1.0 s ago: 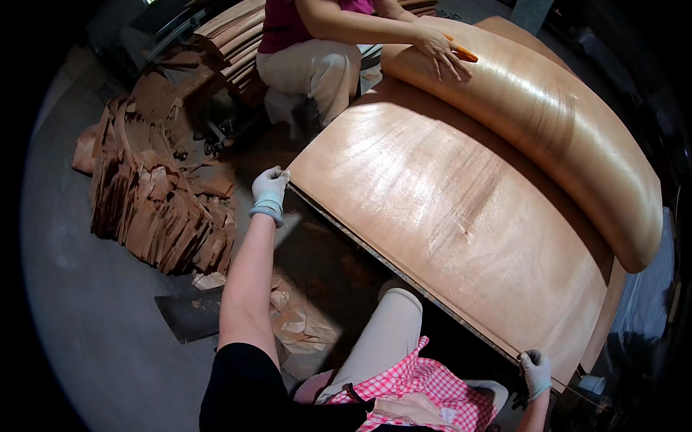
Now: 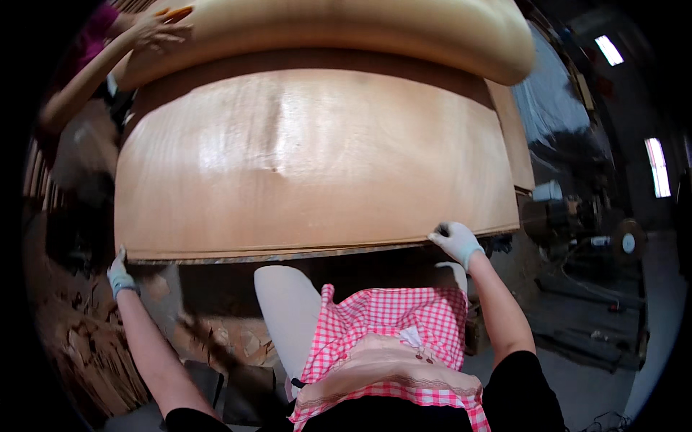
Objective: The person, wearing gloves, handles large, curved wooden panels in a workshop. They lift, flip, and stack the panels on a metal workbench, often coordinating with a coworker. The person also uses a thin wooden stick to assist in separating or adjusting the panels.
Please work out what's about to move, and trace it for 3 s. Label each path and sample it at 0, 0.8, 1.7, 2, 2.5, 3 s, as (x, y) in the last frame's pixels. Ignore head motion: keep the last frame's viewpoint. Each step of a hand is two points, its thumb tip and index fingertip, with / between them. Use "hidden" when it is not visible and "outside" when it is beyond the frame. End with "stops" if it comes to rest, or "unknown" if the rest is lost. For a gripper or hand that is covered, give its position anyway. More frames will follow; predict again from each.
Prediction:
thin wooden stick: (324, 247) (497, 231) (528, 234) (513, 253) (501, 270) (423, 274)
large wood veneer sheet: (314, 162) (409, 154) (316, 146) (316, 146) (316, 146) hidden
left hand: (122, 245)/(114, 256) (388, 232)/(372, 188) (380, 230)/(370, 195) (444, 282)/(439, 267) (390, 290)/(389, 283) (306, 272)/(306, 274)
right hand: (429, 237)/(437, 236) (423, 235)/(426, 233) (507, 227)/(507, 229) (447, 276)/(440, 262) (395, 293)/(389, 272) (415, 278)/(412, 274)

